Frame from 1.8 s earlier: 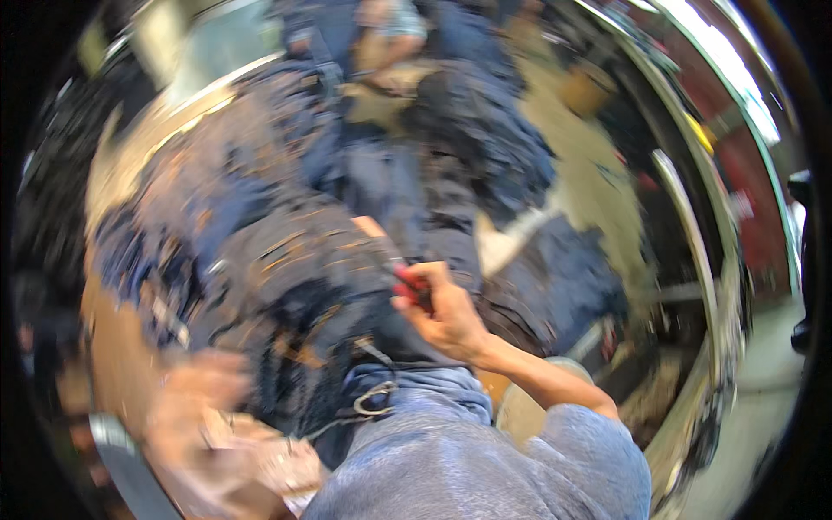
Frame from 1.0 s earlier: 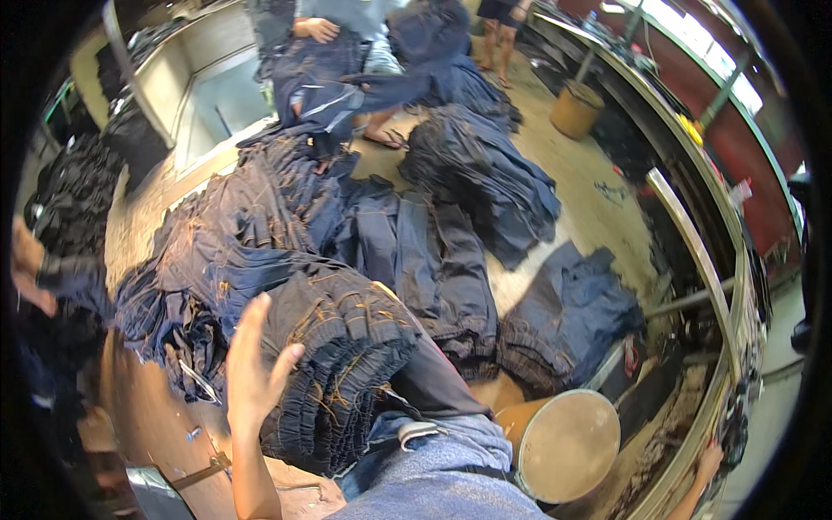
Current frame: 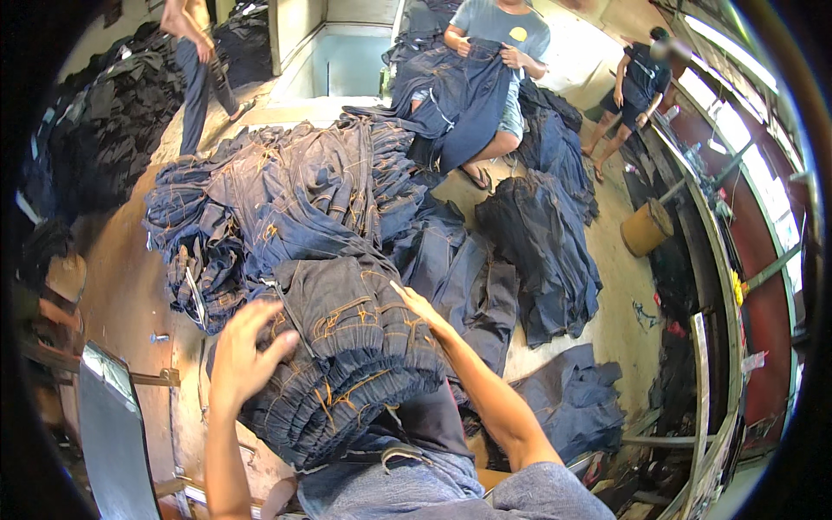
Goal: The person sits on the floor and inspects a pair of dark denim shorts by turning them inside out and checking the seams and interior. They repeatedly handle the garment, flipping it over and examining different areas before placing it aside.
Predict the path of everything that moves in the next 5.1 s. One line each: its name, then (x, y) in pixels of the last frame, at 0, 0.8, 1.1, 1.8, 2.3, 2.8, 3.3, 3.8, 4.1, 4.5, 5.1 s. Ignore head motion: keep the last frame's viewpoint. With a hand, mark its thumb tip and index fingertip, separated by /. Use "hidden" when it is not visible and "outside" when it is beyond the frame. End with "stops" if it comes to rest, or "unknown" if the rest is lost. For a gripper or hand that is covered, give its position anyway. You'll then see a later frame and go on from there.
dark denim pants: (345, 305) (355, 329) (386, 314) (335, 372) (329, 376) (377, 399) (433, 204) (573, 185) (544, 282) (582, 317) (582, 317)
dark denim pants: hidden hidden hidden hidden hidden hidden (371, 342) (371, 342) (380, 351) (363, 369) (337, 377)
left hand: (293, 339)/(276, 308) (333, 351)/(313, 312) (304, 346)/(299, 338) (292, 392)/(286, 376) (280, 369)/(268, 344) (344, 363)/(313, 343) (358, 397)/(318, 357) (346, 390)/(330, 356) (330, 379)/(319, 368) (368, 396)/(355, 393) (320, 419)/(295, 391)
right hand: (389, 282)/(387, 287) (422, 336)/(426, 323) (324, 386)/(310, 338) (343, 378)/(347, 355) (328, 323)/(341, 316) (367, 327)/(363, 329) (529, 135)/(517, 140) (626, 136)/(627, 128) (572, 280)/(570, 270) (447, 320)/(436, 307) (373, 373)/(374, 350)

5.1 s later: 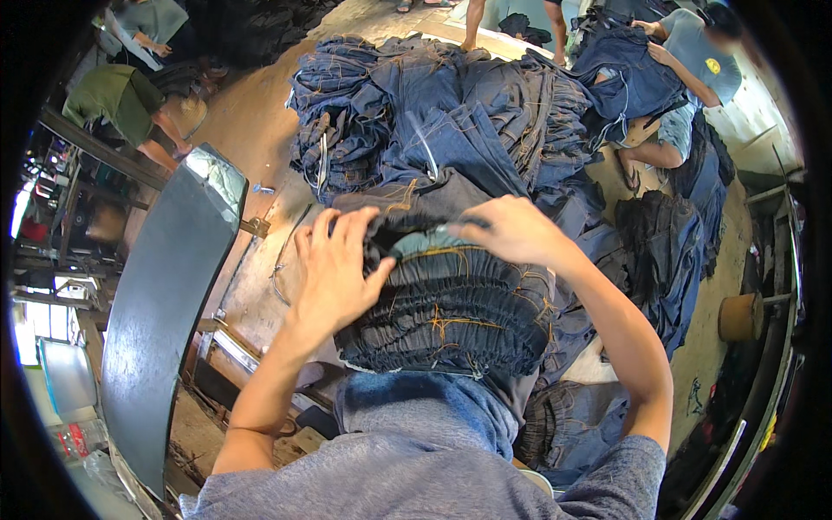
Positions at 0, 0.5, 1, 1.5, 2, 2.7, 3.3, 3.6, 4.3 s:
dark denim pants: (416, 214) (495, 203) (471, 226) (466, 236) (564, 109) (645, 254) (669, 270) stops
dark denim pants: hidden hidden hidden hidden (469, 263) (469, 263) (482, 246) (434, 227) (502, 245)
left hand: (376, 251)/(370, 205) (466, 226)/(446, 203) (457, 308)/(444, 265) (446, 330)/(438, 290) (516, 518)/(573, 505) (414, 297)/(423, 268) (394, 268)/(382, 234) (391, 264)/(378, 248) (463, 201)/(463, 184)
right hand: (452, 234)/(462, 222) (566, 183)/(559, 210) (548, 250)/(527, 219) (540, 278)/(513, 231) (671, 76)/(667, 70) (624, 283)/(631, 261) (480, 206)/(473, 194) (426, 236)/(424, 218) (501, 223)/(484, 187)

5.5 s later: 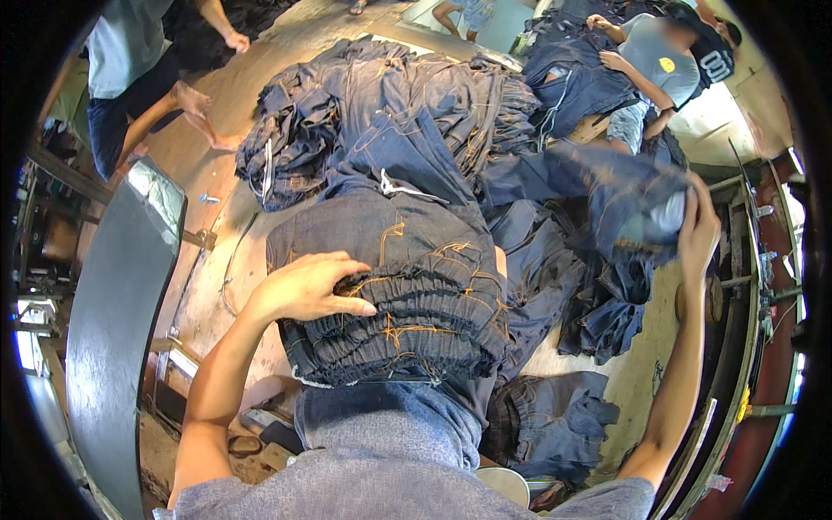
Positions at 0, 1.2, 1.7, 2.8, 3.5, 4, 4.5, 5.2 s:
dark denim pants: (383, 234) (509, 193) (677, 169) hidden hidden hidden hidden hidden
dark denim pants: hidden hidden (401, 248) (436, 220) (441, 196) (631, 179) (603, 258) hidden
dark denim pants: hidden hidden hidden hidden (318, 282) (318, 282) (391, 270) (426, 269)
left hand: (371, 317)/(360, 272) (511, 204)/(501, 157) (365, 327)/(366, 283) (421, 242)/(432, 176) (465, 324)/(496, 298) (372, 310)/(369, 276) (361, 324)/(357, 301) (437, 248)/(420, 242)
right hand: (693, 193)/(692, 177) (559, 157)/(549, 150) (745, 134)/(748, 129) (465, 194)/(469, 195) (536, 144)/(536, 145) (740, 180)/(741, 170) (551, 318)/(554, 314) (490, 241)/(469, 217)

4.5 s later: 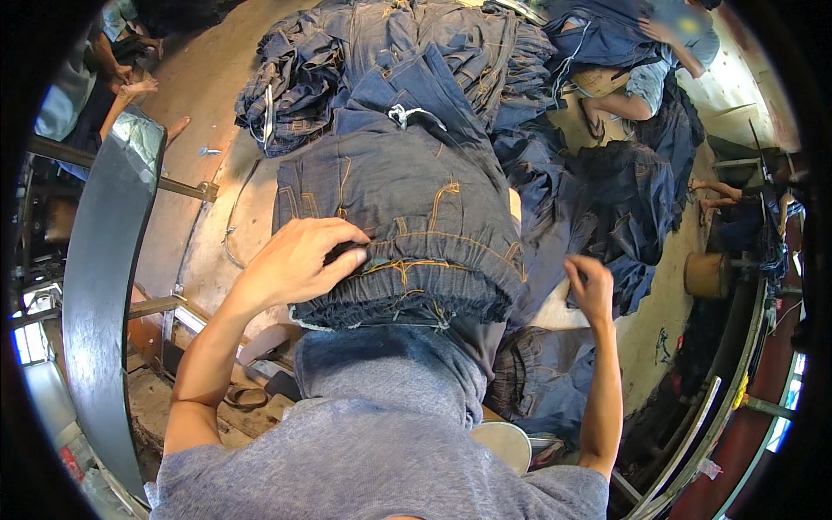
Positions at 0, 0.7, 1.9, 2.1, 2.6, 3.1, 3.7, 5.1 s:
dark denim pants: (397, 201) (435, 197) (424, 205) (432, 209) (522, 145) (686, 110) (618, 211) hidden
dark denim pants: hidden hidden hidden hidden (356, 230) (356, 230) (404, 204) (687, 231)
left hand: (363, 262)/(359, 237) (448, 172)/(428, 166) (508, 272)/(551, 234) (508, 294)/(543, 254) (517, 332)/(563, 291) (388, 278)/(390, 223) (378, 254)/(370, 239) (376, 119)/(367, 71)
right hand: (566, 266)/(568, 262) (506, 173)/(483, 146) (554, 184)/(535, 166) (551, 182)/(536, 158) (624, 114)/(621, 127) (754, 91)/(757, 93) (553, 255)/(555, 248) (793, 296)/(795, 290)

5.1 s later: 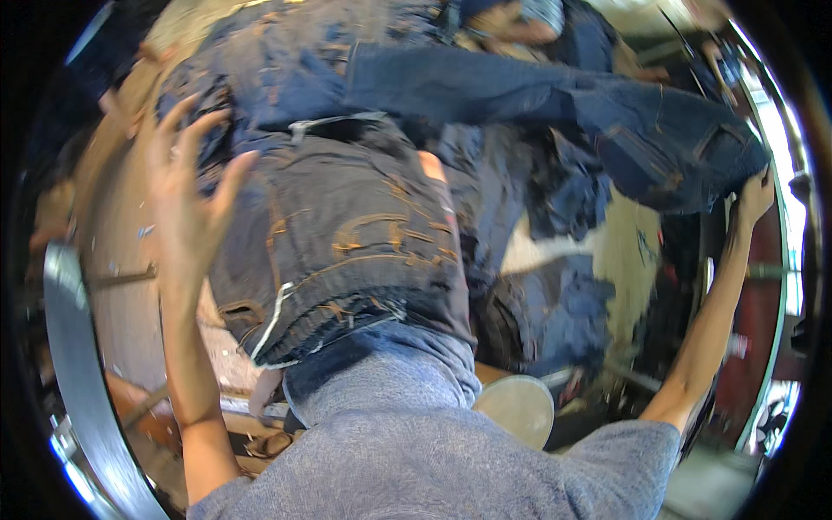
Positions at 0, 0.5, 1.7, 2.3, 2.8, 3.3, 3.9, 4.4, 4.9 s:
dark denim pants: (624, 130) (610, 309) (539, 319) stops
dark denim pants: (345, 227) (345, 227) (296, 210) (313, 208) (316, 217) (310, 220) (394, 85) outside (507, 137)
white-edged denim strip: (273, 322) (273, 322) (273, 322) (273, 322) (273, 322) (273, 322) (273, 322) (305, 246) (285, 358)
left hand: (246, 152)/(220, 112) (261, 166)/(251, 134) (355, 249)/(332, 210) (419, 287)/(409, 236) (422, 286)/(411, 220) (421, 286)/(406, 225) (429, 306)/(407, 282) (333, 290)/(307, 251) (244, 356)/(231, 338)
right hand: (761, 162)/(761, 156) (656, 337)/(663, 325) (332, 165)/(316, 156) (360, 113)/(349, 125) (356, 138)/(347, 147) (350, 149)/(342, 162) outside/(480, 7) unknown

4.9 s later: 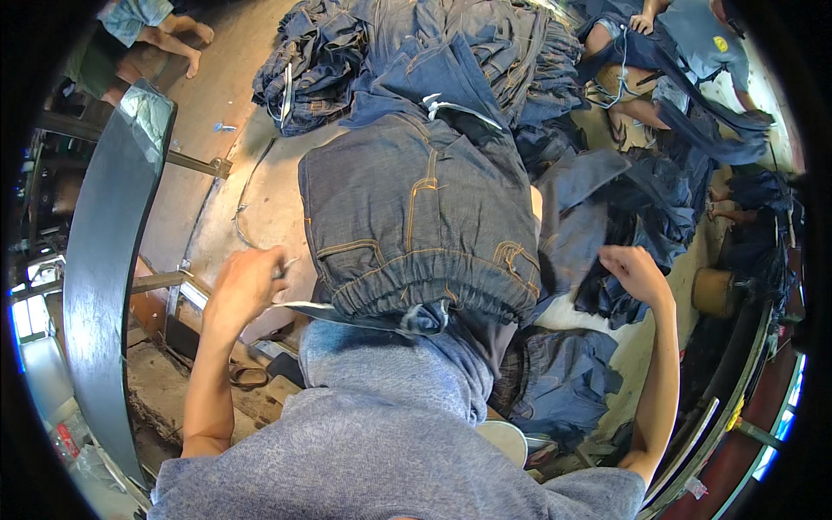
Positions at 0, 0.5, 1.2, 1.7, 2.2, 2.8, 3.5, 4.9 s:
dark denim pants: (416, 214) (410, 211) (424, 206) (623, 109) (711, 159) (634, 220) hidden hidden
dark denim pants: hidden hidden hidden (455, 213) (455, 213) (420, 206) (410, 206) (702, 163)
left hand: (281, 289)/(276, 266) (387, 309)/(383, 261) (465, 303)/(497, 270) (441, 268)/(441, 244) (420, 290)/(418, 229) (386, 273)/(405, 239) (497, 301)/(524, 264) (390, 278)/(392, 232)
right hand: (609, 260)/(602, 246) (456, 267)/(449, 242) (517, 166)/(514, 177) (752, 90)/(745, 86) (777, 181)/(789, 180) (482, 264)/(493, 218) (508, 196)/(489, 172) (765, 182)/(769, 165)

